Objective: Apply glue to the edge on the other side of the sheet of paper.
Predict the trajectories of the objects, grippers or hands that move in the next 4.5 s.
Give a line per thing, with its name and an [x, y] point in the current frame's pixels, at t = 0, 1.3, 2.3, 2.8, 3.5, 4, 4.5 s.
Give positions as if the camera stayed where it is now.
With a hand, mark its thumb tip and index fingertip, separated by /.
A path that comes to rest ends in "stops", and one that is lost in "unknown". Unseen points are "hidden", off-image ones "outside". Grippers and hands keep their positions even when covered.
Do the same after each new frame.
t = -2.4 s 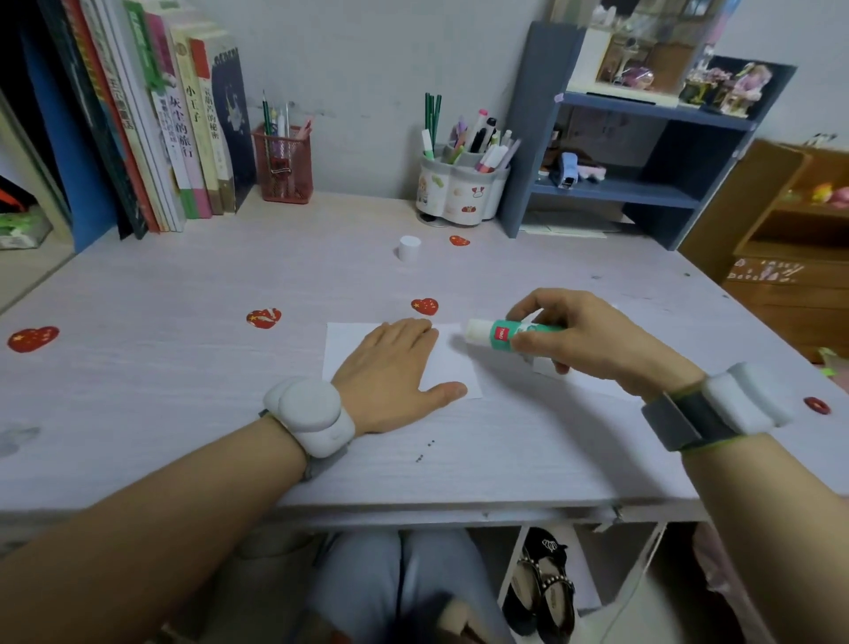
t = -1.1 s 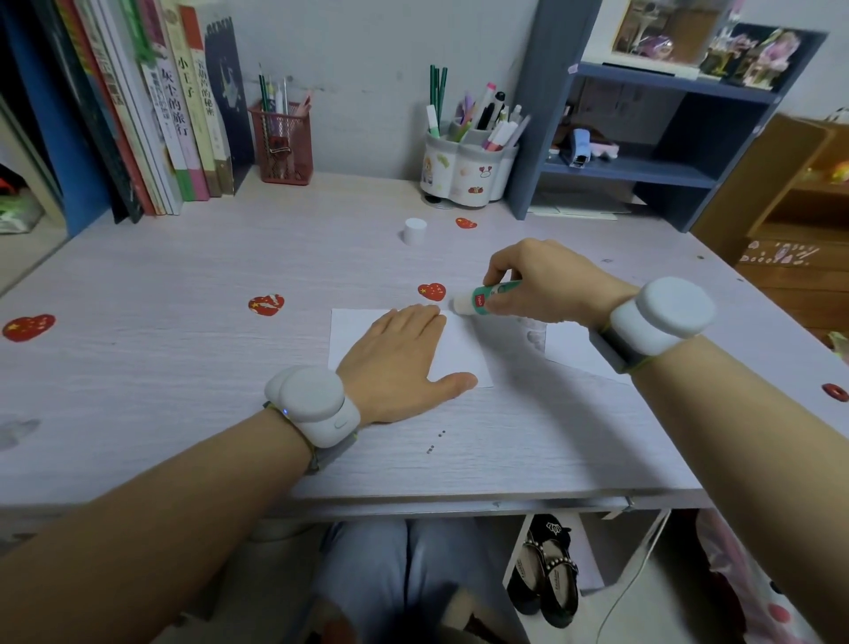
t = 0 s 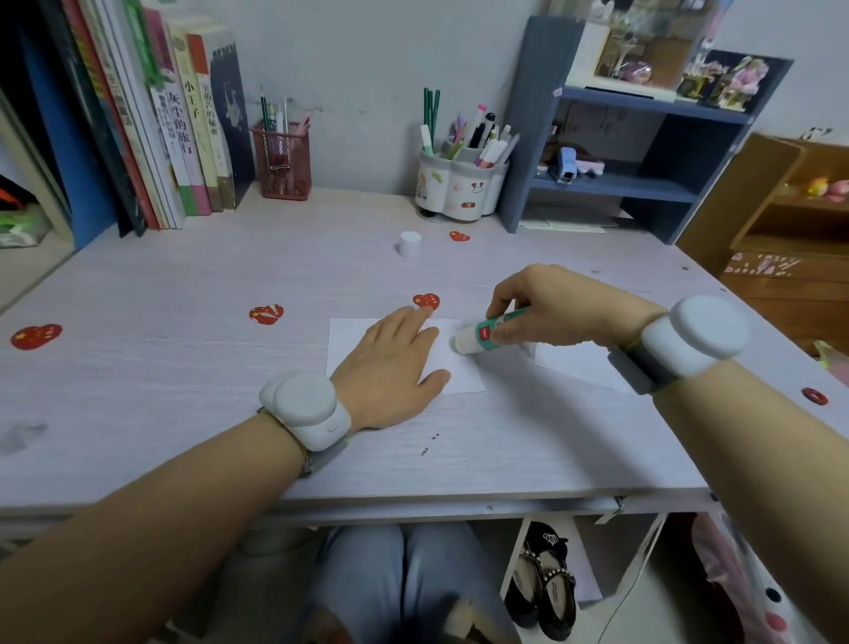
green and white glue stick: [494, 332] [404, 300] [357, 300] [358, 300] [355, 325] [354, 352] [362, 361]
left hand: [446, 366]/[435, 325] [424, 370]/[442, 341] [425, 371]/[441, 339] [425, 371]/[441, 341] [272, 332]/[309, 292] [294, 348]/[338, 304] [319, 340]/[339, 304]
right hand: [479, 330]/[487, 322] [387, 300]/[394, 296] [349, 299]/[353, 295] [345, 297]/[356, 292] [340, 327]/[352, 320] [335, 359]/[347, 351] [349, 362]/[356, 357]

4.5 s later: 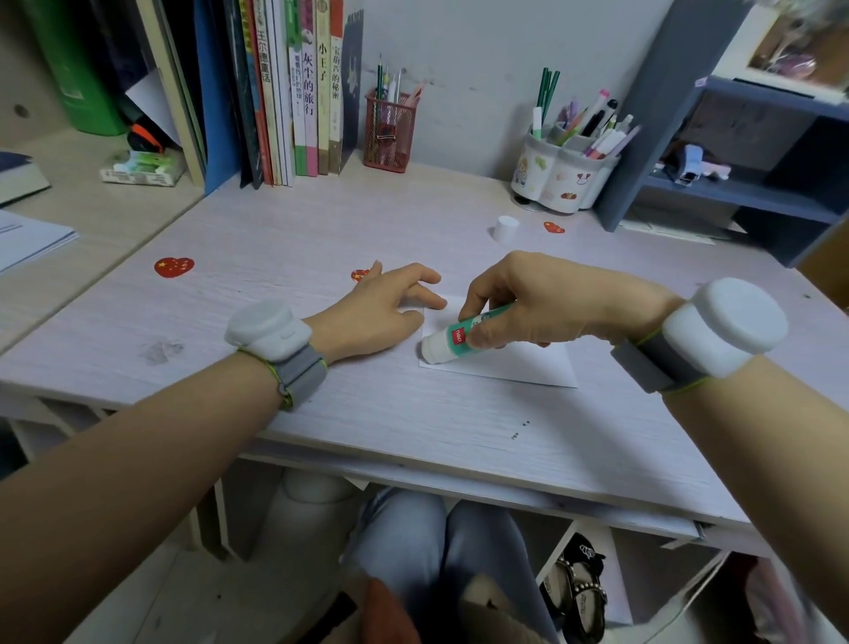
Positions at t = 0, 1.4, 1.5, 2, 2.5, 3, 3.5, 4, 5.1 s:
green and white glue stick: [467, 336] [503, 346] [510, 347] [549, 355] [585, 358] [603, 356] [586, 324] [567, 300] [565, 344]
left hand: [416, 310]/[438, 278] [465, 334]/[462, 283] [465, 335]/[463, 284] [467, 337]/[468, 281] [473, 328]/[500, 333] [505, 338]/[498, 336] [510, 341]/[517, 332] [506, 345]/[518, 333] [487, 341]/[516, 333]
right hand: [456, 335]/[460, 331] [488, 352]/[494, 341] [497, 351]/[505, 343] [540, 355]/[545, 352] [576, 359]/[580, 358] [588, 356]/[598, 356] [568, 318]/[587, 323] [555, 292]/[567, 297] [552, 339]/[559, 336]

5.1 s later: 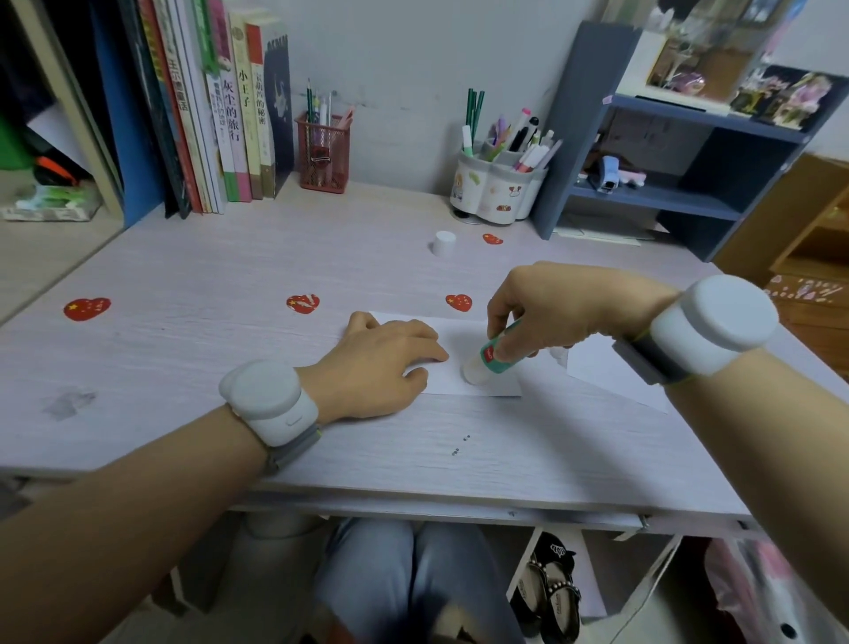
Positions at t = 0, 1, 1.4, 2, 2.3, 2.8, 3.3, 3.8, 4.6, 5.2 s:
green and white glue stick: [497, 356] [472, 311] [476, 350] [462, 333] [452, 313] [441, 307] [454, 350] [437, 334] [411, 300] [428, 355]
left hand: [426, 358]/[454, 347] [406, 352]/[432, 360] [401, 351]/[431, 357] [392, 348]/[423, 355] [392, 348]/[421, 355] [388, 349]/[416, 347] [381, 346]/[404, 349] [379, 348]/[406, 346] [364, 344]/[382, 347] [371, 355]/[382, 356]
right hand: [484, 352]/[492, 348] [459, 311]/[471, 310] [461, 350]/[476, 344] [445, 327]/[456, 324] [437, 306]/[447, 303] [424, 307]/[442, 300] [438, 350]/[455, 343] [424, 332]/[432, 326] [392, 300]/[408, 286] [413, 354]/[429, 341]

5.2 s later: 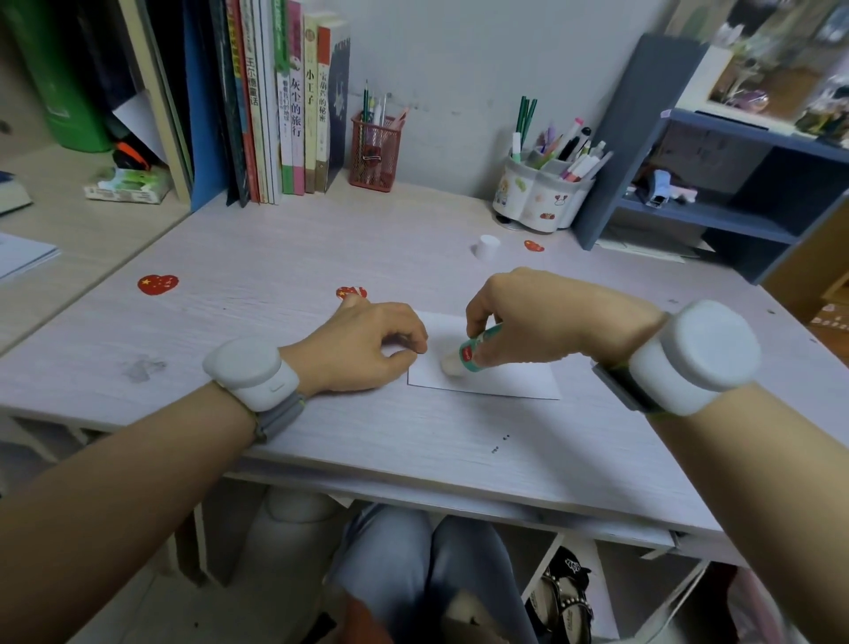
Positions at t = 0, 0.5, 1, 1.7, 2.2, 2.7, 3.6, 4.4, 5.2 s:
green and white glue stick: [475, 353] [463, 342] [438, 311] [440, 327] [459, 346] [454, 311] [479, 290] [545, 305] [536, 298]
left hand: [418, 349]/[426, 351] [422, 360]/[430, 318] [423, 355]/[409, 300] [421, 357]/[404, 310] [422, 367]/[404, 314] stops
right hand: [461, 351]/[477, 340] [451, 339]/[460, 323] [433, 301]/[446, 287] [435, 317]/[449, 308] [451, 349]/[448, 322] [434, 294]/[465, 276] [458, 273]/[485, 258] [523, 286]/[554, 272] [519, 278]/[544, 262]

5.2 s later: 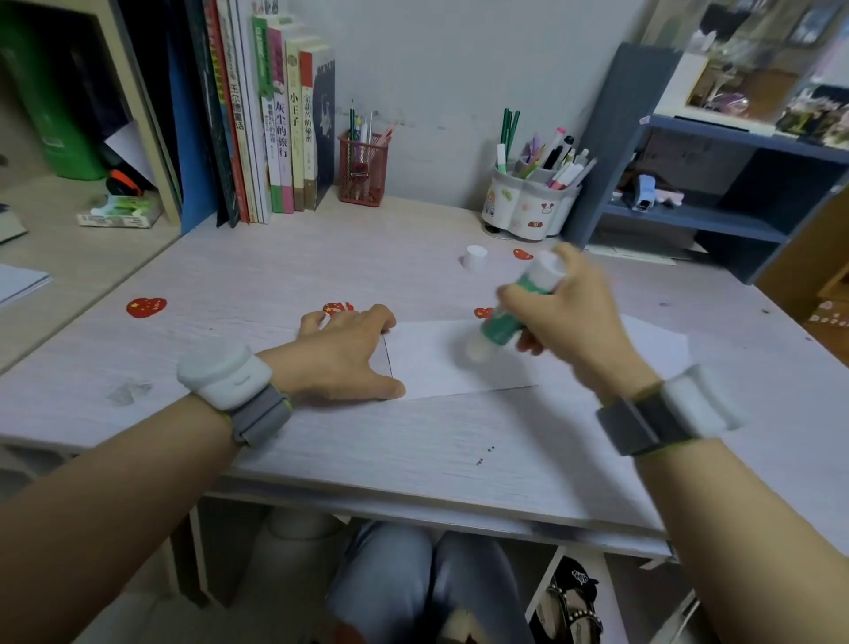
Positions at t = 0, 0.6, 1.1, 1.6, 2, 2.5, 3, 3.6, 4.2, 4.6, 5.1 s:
green and white glue stick: [515, 308] [481, 327] [564, 321] [427, 287] [416, 291] [509, 293] [456, 319] [428, 338] [535, 302] [552, 324] [548, 329]
left hand: [405, 383]/[393, 326] [404, 382]/[395, 327] [405, 386]/[395, 327] [404, 391]/[386, 323] [407, 387]/[395, 328] [407, 388]/[392, 327] [390, 332]/[391, 329] [382, 328]/[385, 332] [391, 320]/[386, 333] [439, 307]/[458, 306] [464, 344]/[493, 356]
right hand: [497, 288]/[521, 272] [462, 305]/[494, 289] [553, 295]/[578, 291] [410, 270]/[438, 260] [398, 274]/[429, 263] [492, 274]/[520, 264] [434, 298]/[461, 275] [402, 324]/[446, 310] [523, 274]/[542, 273] [538, 299]/[563, 295] [528, 309]/[562, 299]

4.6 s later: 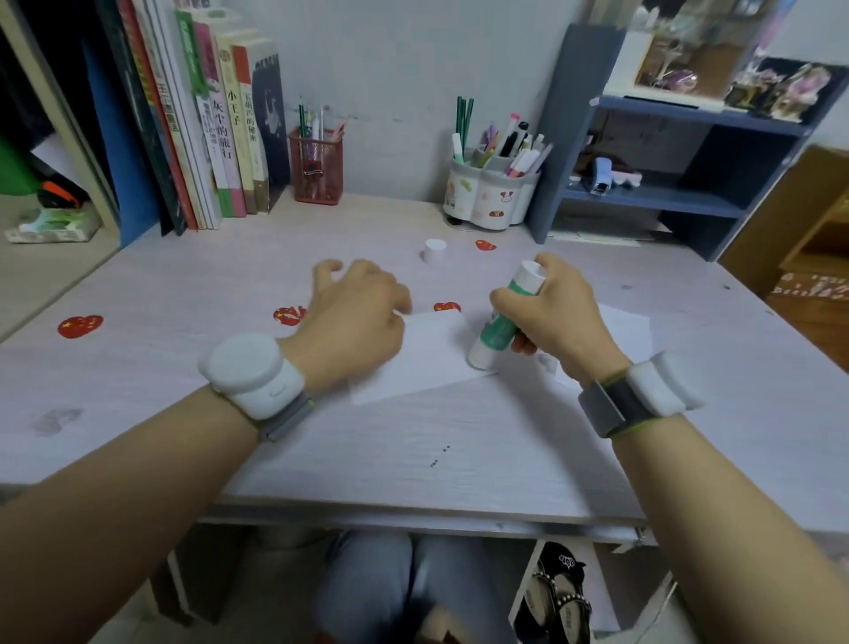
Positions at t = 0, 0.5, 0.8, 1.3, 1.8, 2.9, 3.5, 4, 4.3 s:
green and white glue stick: [505, 316] [501, 322] [535, 279] [462, 279] [489, 234] [335, 267] [518, 271] [513, 269] [511, 273]
small white sheet of paper: [415, 353] [416, 354] [416, 352] [413, 351] [410, 349] [401, 350] [432, 379] stops
left hand: [390, 305]/[411, 303] [419, 342]/[452, 352] [420, 349]/[445, 358] [421, 353]/[435, 363] [423, 360]/[437, 366] [438, 388]/[417, 393] [455, 368]/[463, 383] [468, 343]/[458, 337] [494, 339]/[481, 345]
right hand: [490, 291]/[515, 285] [480, 302]/[512, 289] [509, 263]/[539, 249] [445, 263]/[468, 253] [470, 222]/[494, 213] [328, 259]/[350, 247] [504, 272]/[499, 267] [491, 300]/[511, 266] [507, 306]/[527, 272]

